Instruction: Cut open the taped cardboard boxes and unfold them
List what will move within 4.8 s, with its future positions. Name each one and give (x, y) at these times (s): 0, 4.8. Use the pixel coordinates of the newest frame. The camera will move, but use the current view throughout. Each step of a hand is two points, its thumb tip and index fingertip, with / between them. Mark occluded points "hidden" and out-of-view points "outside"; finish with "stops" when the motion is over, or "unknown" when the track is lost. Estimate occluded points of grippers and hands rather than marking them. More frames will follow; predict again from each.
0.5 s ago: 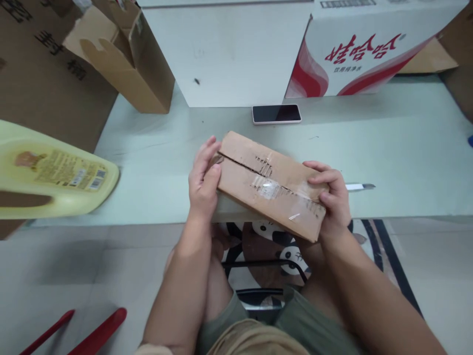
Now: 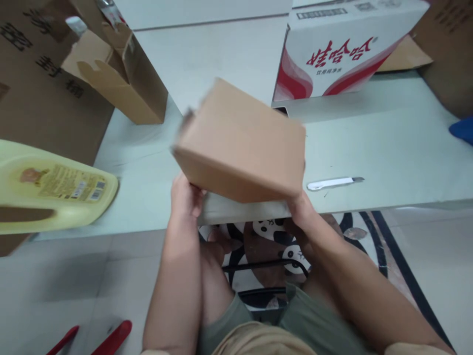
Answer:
right hand: (286, 189)/(266, 174) (312, 179)/(308, 175)

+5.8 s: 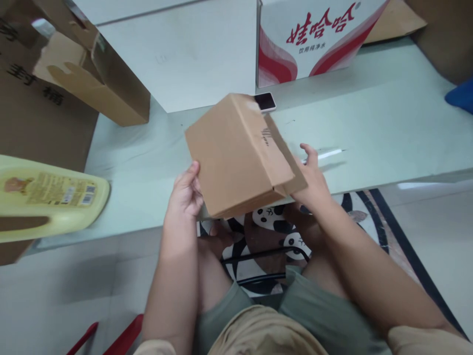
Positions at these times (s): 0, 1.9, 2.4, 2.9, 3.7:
small brown cardboard box: (240, 158) (231, 185) (236, 188) (242, 192) (208, 141)
right hand: (280, 176)/(280, 153) (301, 155)/(291, 160) (310, 172)/(282, 180) (287, 171)/(300, 137) (282, 174)/(285, 175)

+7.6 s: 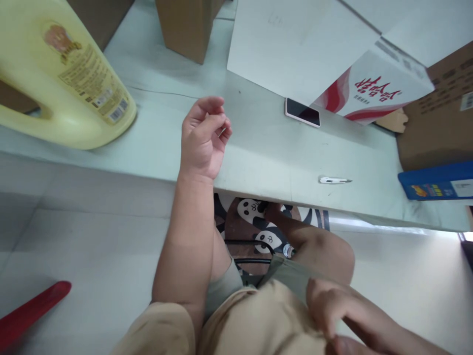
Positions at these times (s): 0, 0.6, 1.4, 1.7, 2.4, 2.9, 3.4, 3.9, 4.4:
small brown cardboard box: (185, 25) (185, 25) (183, 7) (221, 54) (307, 157) (304, 167) (295, 122) (313, 140) (294, 148)
left hand: (228, 110)/(215, 104) (212, 102)/(189, 121) (158, 99)/(148, 132) (137, 110)/(146, 115) (301, 126)/(297, 126) (299, 138)/(303, 138) (278, 126)/(275, 130) (305, 173)/(290, 184) (305, 155)/(291, 134)
right hand: (333, 349)/(322, 350) (257, 134)/(247, 127) (199, 18)/(193, 16) unknown

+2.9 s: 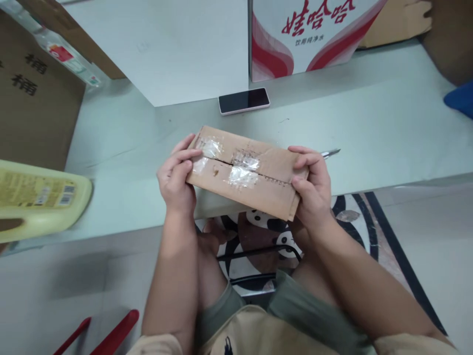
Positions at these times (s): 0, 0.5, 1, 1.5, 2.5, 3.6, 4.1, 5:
small brown cardboard box: (245, 173) (229, 125) (257, 136) (226, 160) (226, 161) (227, 162) (232, 164) (229, 156)
white utility knife: (329, 153) (329, 153) (329, 153) (329, 153) (311, 165) (291, 220) (286, 185) (282, 159)
left hand: (190, 160)/(199, 155) (178, 151)/(187, 153) (236, 184)/(237, 198) (200, 177)/(196, 152) (205, 175)/(202, 154) (206, 172)/(209, 152) (208, 172)/(211, 153) (231, 222)/(202, 164)
right hand: (290, 177)/(293, 169) (263, 178)/(257, 159) (296, 190)/(280, 159) (263, 211)/(251, 195) (310, 206)/(306, 186) (285, 225)/(280, 217) unknown

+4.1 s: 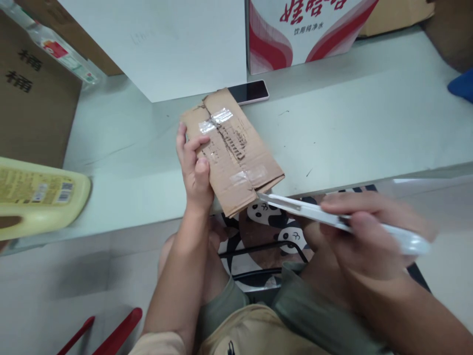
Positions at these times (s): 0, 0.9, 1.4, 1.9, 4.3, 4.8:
small brown cardboard box: (231, 151) (226, 144) (212, 133) (217, 134) hidden (221, 187)
white utility knife: (286, 172) (282, 150) (278, 141) stops
left hand: (206, 163)/(210, 144) (231, 212)/(200, 153) (167, 165)/(148, 160) (168, 156)/(186, 161) unknown

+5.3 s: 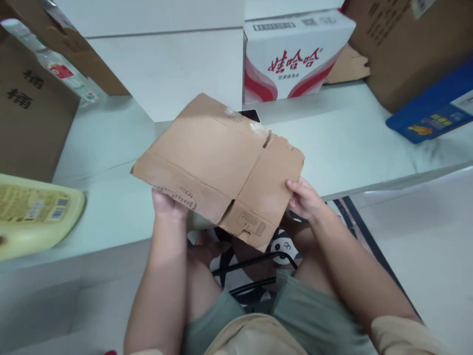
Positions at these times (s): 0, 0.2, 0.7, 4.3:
small brown cardboard box: (220, 170) (254, 152) (472, 19) hidden
small brown cardboard box: (89, 59) (89, 59) (89, 59) (216, 181)
left hand: (150, 167)/(171, 157) (155, 165)/(161, 159) (141, 172)/(143, 171) (161, 172)/(183, 171)
right hand: (281, 183)/(279, 185) (315, 183)/(316, 191) (462, 79)/outside (302, 204)/(310, 180)

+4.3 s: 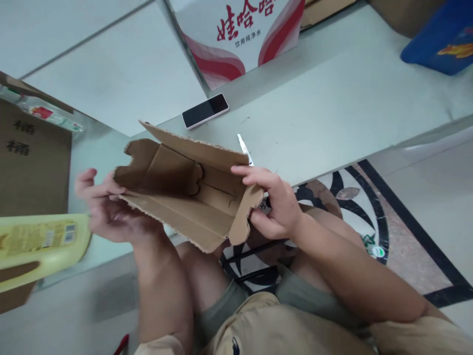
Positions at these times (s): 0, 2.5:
small brown cardboard box: (188, 187) (170, 194)
left hand: (85, 208)/(123, 196) (151, 194)/(136, 164)
right hand: (251, 209)/(240, 186) (221, 221)/(210, 198)

